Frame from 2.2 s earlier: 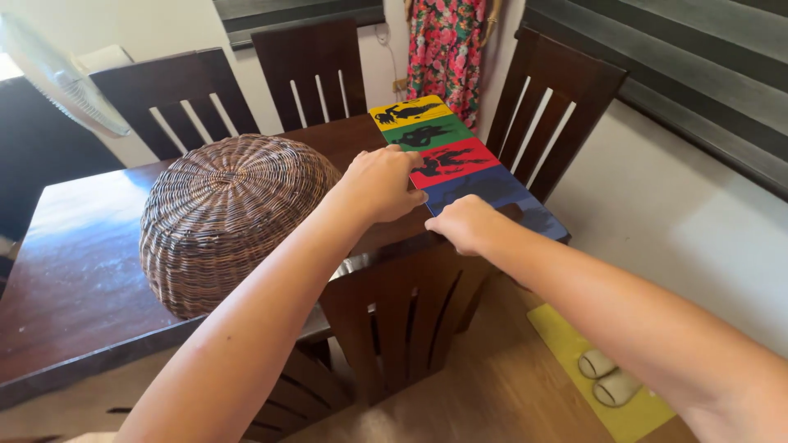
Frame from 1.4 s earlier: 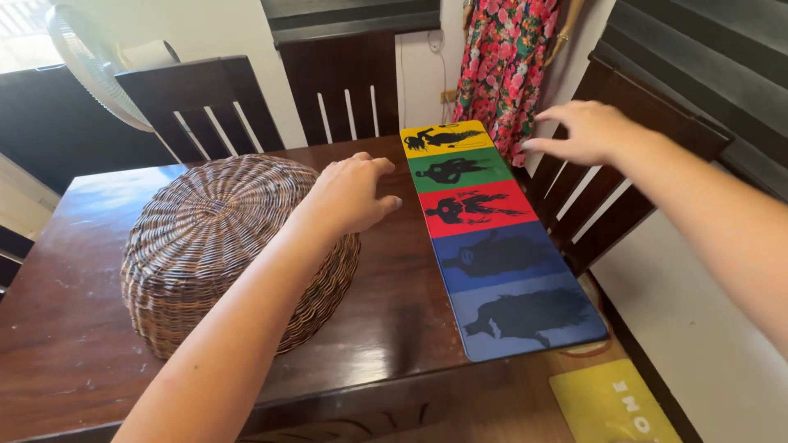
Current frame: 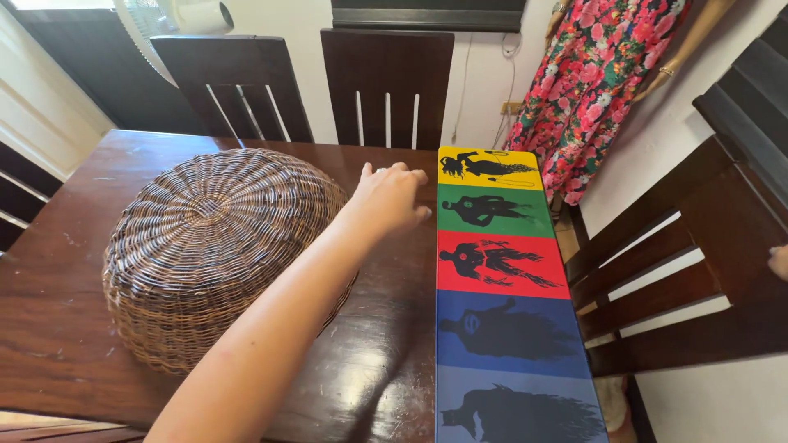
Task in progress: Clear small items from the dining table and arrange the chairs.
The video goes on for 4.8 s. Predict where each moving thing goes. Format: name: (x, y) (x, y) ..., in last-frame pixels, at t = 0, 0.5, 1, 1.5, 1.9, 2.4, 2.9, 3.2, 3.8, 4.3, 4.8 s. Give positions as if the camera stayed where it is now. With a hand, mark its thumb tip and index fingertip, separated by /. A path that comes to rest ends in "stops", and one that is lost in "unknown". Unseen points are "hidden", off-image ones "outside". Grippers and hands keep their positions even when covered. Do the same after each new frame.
left hand: (423, 212)/(419, 178) (406, 198)/(399, 160) (244, 264)/(237, 231) outside outside outside outside outside outside outside outside

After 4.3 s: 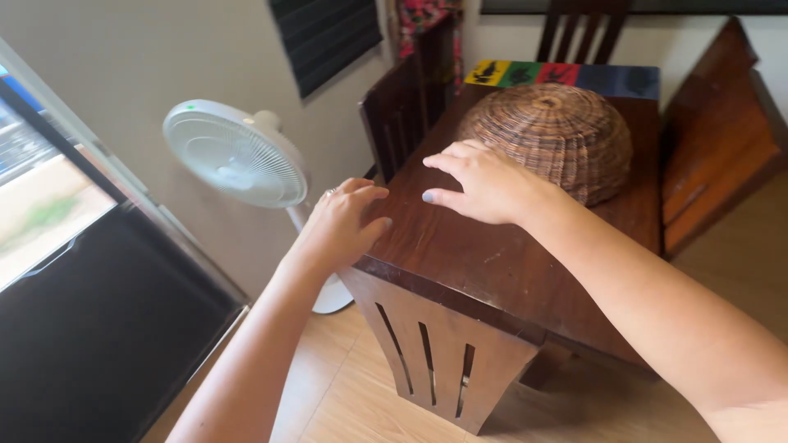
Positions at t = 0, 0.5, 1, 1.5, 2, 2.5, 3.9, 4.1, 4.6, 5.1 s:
left hand: (384, 224)/(383, 193) (384, 217)/(392, 190) (397, 251)/(405, 230) (397, 266)/(404, 244) (393, 264)/(399, 241) stops
right hand: (428, 197)/(429, 158) (429, 199)/(445, 163) (423, 268)/(448, 250) (450, 285)/(476, 267) (451, 289)/(477, 271) (447, 293)/(470, 273) stops

